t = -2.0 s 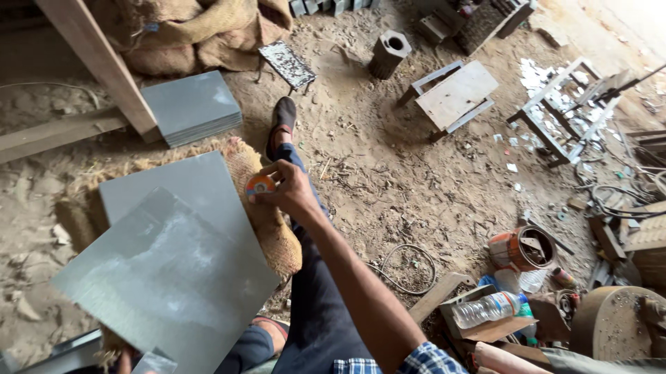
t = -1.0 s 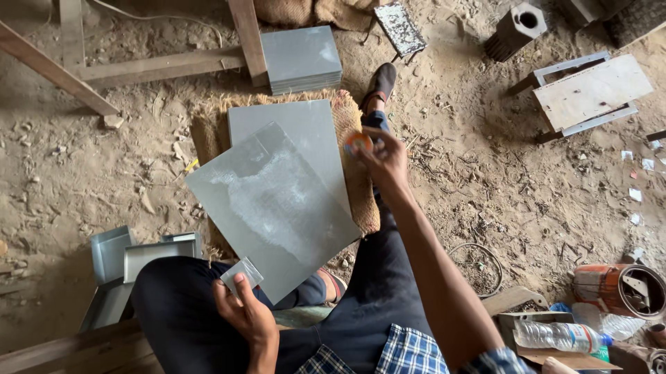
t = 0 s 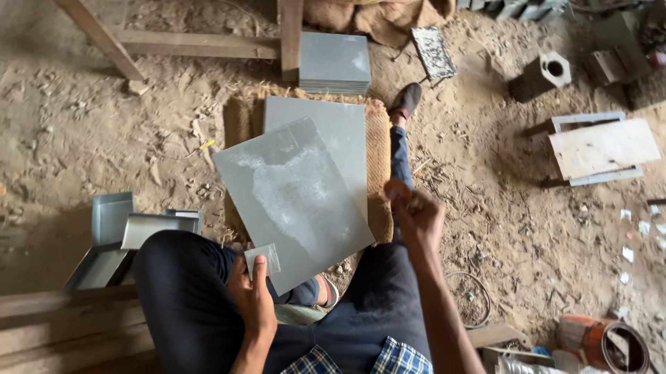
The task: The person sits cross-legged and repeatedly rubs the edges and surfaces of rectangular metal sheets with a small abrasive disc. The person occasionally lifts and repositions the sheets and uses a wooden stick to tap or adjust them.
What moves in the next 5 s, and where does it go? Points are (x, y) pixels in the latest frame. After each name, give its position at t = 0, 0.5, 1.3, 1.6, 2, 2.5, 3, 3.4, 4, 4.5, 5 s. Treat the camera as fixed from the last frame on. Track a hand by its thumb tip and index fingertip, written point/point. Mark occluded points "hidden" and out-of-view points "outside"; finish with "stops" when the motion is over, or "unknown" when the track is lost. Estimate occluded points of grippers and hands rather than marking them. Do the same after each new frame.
small orange abrasive disc: (396, 192) (387, 156) (362, 228) (350, 253) (342, 235) (308, 201) stops
grey metal sheet with whitish patch: (295, 203) (295, 203) (278, 210) (281, 202) (279, 197) (282, 188) (282, 182) stops
small square metal piece: (262, 261) (265, 263) (259, 266) (251, 269) (250, 280) (256, 265) (265, 254) (265, 254) stops
left hand: (259, 256)/(265, 258) (260, 260)/(267, 256) (264, 269)/(260, 263) (257, 272)/(254, 264) (243, 280)/(248, 280) (247, 268)/(246, 258) (257, 261)/(246, 250) (243, 259)/(246, 256) (256, 257)/(253, 255) stops
right hand: (397, 193)/(402, 192) (380, 155)/(388, 172) (362, 232)/(356, 223) (349, 256)/(346, 233) (346, 240)/(343, 228) (314, 205)/(314, 177) (312, 203)/(308, 181) (312, 204)/(307, 185) (310, 207)/(306, 188) stops

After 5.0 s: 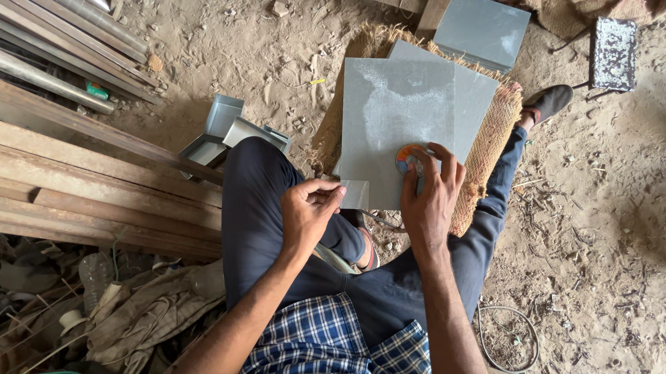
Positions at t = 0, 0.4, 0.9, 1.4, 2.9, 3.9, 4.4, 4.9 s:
small orange abrasive disc: (412, 160) (409, 164) (409, 164) (409, 164) (409, 164) (390, 206) (379, 182) (380, 187)
left hand: (343, 190)/(340, 186) (344, 191)/(341, 183) (345, 190)/(345, 187) (331, 187)/(339, 187) (361, 200)/(349, 207) (369, 202)/(351, 218) stops
right hand: (414, 171)/(418, 152) (400, 184)/(406, 160) (350, 219)/(358, 182) (348, 218)/(356, 185) (351, 221)/(354, 185) (386, 208)/(394, 225) (380, 188)/(386, 203) (381, 190)/(387, 211)

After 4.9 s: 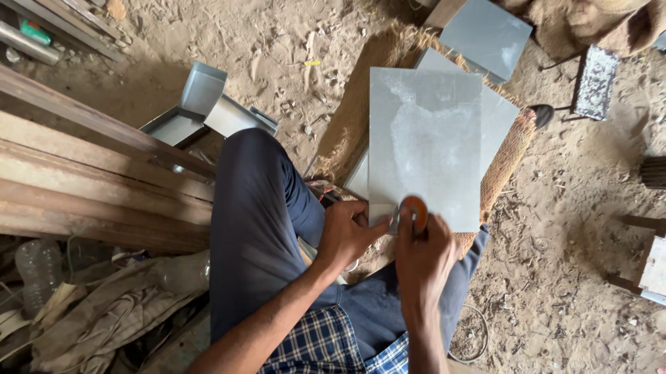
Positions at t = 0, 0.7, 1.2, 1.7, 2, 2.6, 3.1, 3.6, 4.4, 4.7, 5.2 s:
small orange abrasive disc: (413, 215) (430, 244) (411, 237) (409, 233) (409, 210) (406, 209) (403, 213) (407, 255) (356, 176) (340, 171) (330, 158)
grey metal sheet with whitish patch: (425, 150) (422, 147) (422, 147) (423, 149) (421, 149) (419, 150) (415, 153) (398, 156) (398, 179) (392, 170) (386, 163)
small square metal piece: (383, 217) (381, 214) (381, 214) (381, 217) (380, 216) (378, 216) (375, 216) (334, 196) (323, 180) (321, 174) (318, 171)
left hand: (389, 220)/(366, 234) (385, 218)/(370, 230) (384, 218)/(374, 229) (387, 220)/(365, 234) (385, 220)/(369, 232) (387, 222)/(370, 232) (383, 220)/(367, 232) (340, 198)/(336, 199) (328, 181)/(319, 169) (324, 177)/(317, 167) (322, 178)/(317, 165)
right hand: (406, 213)/(410, 235) (420, 235)/(425, 241) (408, 233)/(409, 258) (403, 227)/(407, 252) (402, 202)/(412, 227) (400, 206)/(409, 229) (399, 202)/(404, 221) (409, 247)/(411, 244) (361, 184)/(364, 178) (345, 178)/(350, 178) (334, 167)/(339, 166)

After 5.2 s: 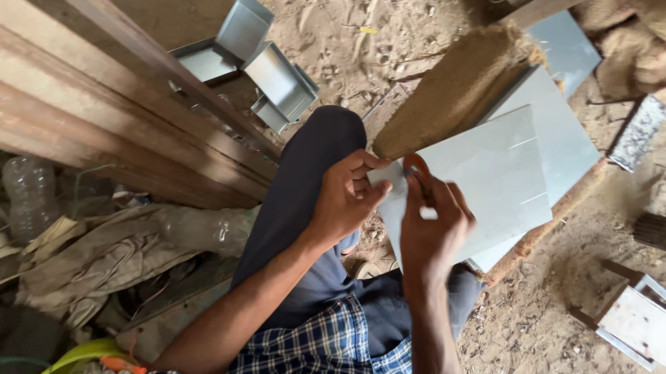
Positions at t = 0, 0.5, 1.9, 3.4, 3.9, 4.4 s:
small orange abrasive disc: (417, 172) (410, 163) (403, 160) (481, 280) (475, 269) (477, 267)
grey metal sheet with whitish patch: (463, 189) (462, 187) (459, 190) (494, 227) (484, 206) (487, 203)
small square metal piece: (386, 176) (384, 175) (378, 174) (405, 245) (402, 238) (410, 241)
left hand: (390, 184)/(387, 169) (388, 182)/(385, 168) (384, 183)/(381, 164) (402, 248)/(392, 234) (400, 243)/(388, 234) (408, 242)/(394, 236)
right hand: (412, 180)/(416, 179) (409, 174)/(411, 171) (403, 169)/(405, 158) (476, 279)/(496, 269) (470, 265)/(488, 262) (472, 261)/(484, 260)

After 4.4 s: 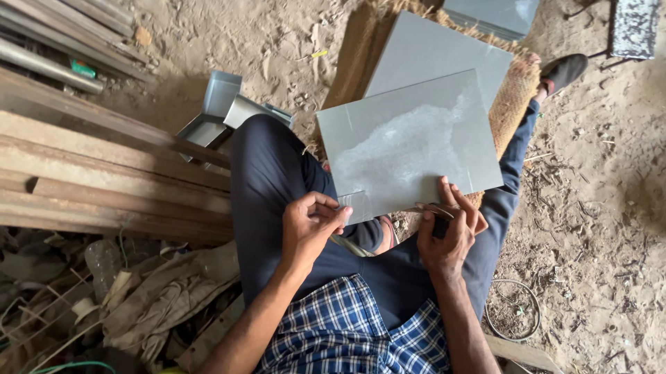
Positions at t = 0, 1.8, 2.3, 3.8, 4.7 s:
grey metal sheet with whitish patch: (409, 148) (393, 147) (426, 142) (420, 143) (420, 142)
small square metal piece: (353, 207) (349, 194) (356, 189) (361, 203) (362, 202)
left hand: (348, 208)/(340, 209) (347, 194)/(340, 186) (353, 205)/(345, 191) (354, 206)/(346, 200) (355, 207)/(347, 200)
right hand: (430, 206)/(441, 200) (410, 214)/(435, 188) (438, 204)/(456, 184) (436, 205)/(449, 200) (435, 204)/(448, 195)

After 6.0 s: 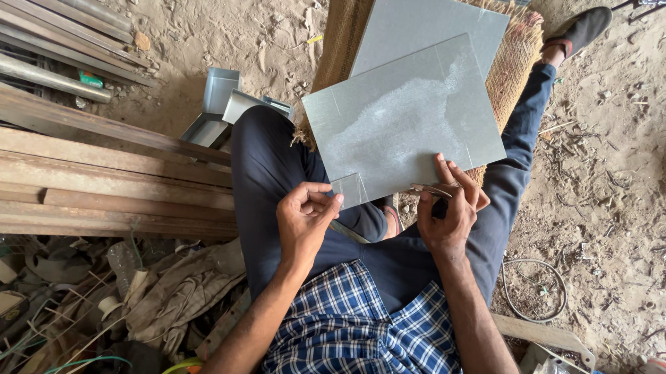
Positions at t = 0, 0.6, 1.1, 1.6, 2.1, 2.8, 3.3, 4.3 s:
small orange abrasive disc: (432, 191) (430, 193) (386, 193) (369, 194) (374, 188) (371, 192) (373, 194) (364, 165)
grey metal sheet with whitish patch: (404, 123) (397, 125) (394, 129) (389, 137) (390, 136) (386, 130) stops
left hand: (342, 198)/(333, 190) (347, 189)/(342, 202) (355, 191)/(360, 195) (358, 196)/(359, 199) (360, 194)/(363, 195) (358, 193)/(360, 195) (358, 193)/(360, 194) (354, 188)/(359, 185)
right hand: (424, 188)/(439, 173) (425, 187)/(437, 173) (382, 198)/(396, 220) (363, 196)/(374, 222) (370, 191)/(380, 214) (364, 193)/(376, 206) (366, 197)/(380, 215) (361, 169)/(374, 183)

